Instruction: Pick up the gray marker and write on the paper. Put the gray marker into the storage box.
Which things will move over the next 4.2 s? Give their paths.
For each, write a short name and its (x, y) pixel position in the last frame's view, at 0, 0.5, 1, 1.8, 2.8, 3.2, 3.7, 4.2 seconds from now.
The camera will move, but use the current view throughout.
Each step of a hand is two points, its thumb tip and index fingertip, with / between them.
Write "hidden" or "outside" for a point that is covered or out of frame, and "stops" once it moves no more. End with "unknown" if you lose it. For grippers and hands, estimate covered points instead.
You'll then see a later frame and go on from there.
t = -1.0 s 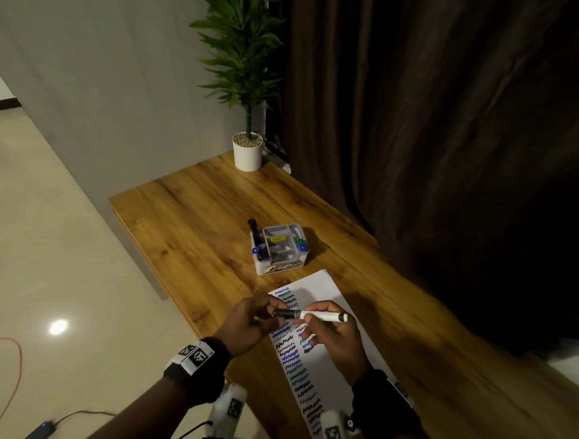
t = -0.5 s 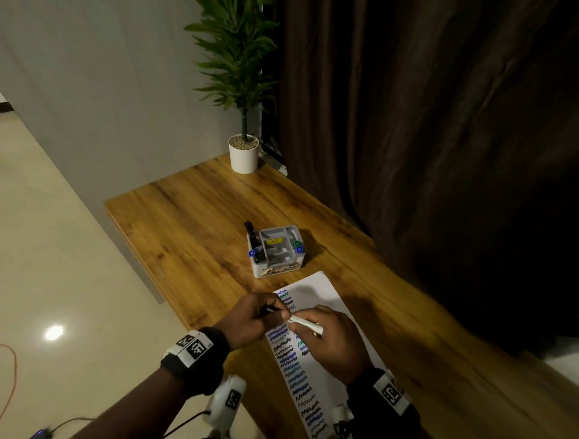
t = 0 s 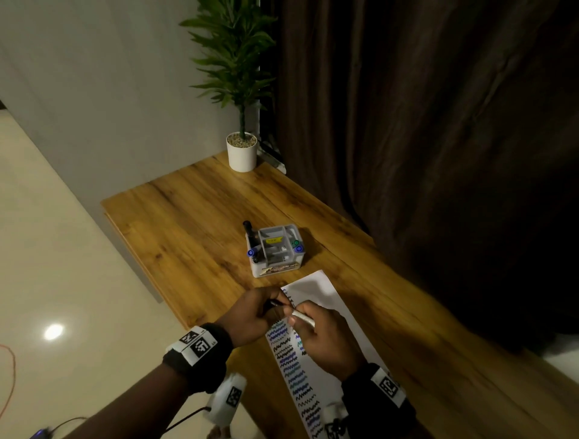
white marker with dark cap: (294, 313) (334, 299) (323, 223) (341, 231) (341, 231) (341, 231) hidden hidden
gray compartment storage box: (275, 250) (275, 250) (275, 250) (275, 250) (320, 241) (325, 240) stops
white paper with colored scribbles: (320, 358) (320, 358) (320, 358) (320, 358) (353, 373) (354, 375) outside outside
left hand: (289, 307)/(292, 309) (267, 327)/(260, 289) (264, 332)/(259, 291) (260, 336)/(259, 292) (312, 258)/(307, 229) (297, 290)/(290, 282) (328, 401)/(343, 356) (319, 402)/(349, 360)
right hand: (289, 316)/(298, 324) (324, 291)/(327, 302) (316, 224)/(315, 220) (316, 276)/(314, 265) (350, 382)/(359, 350) (348, 381)/(360, 352) outside/(442, 426) outside

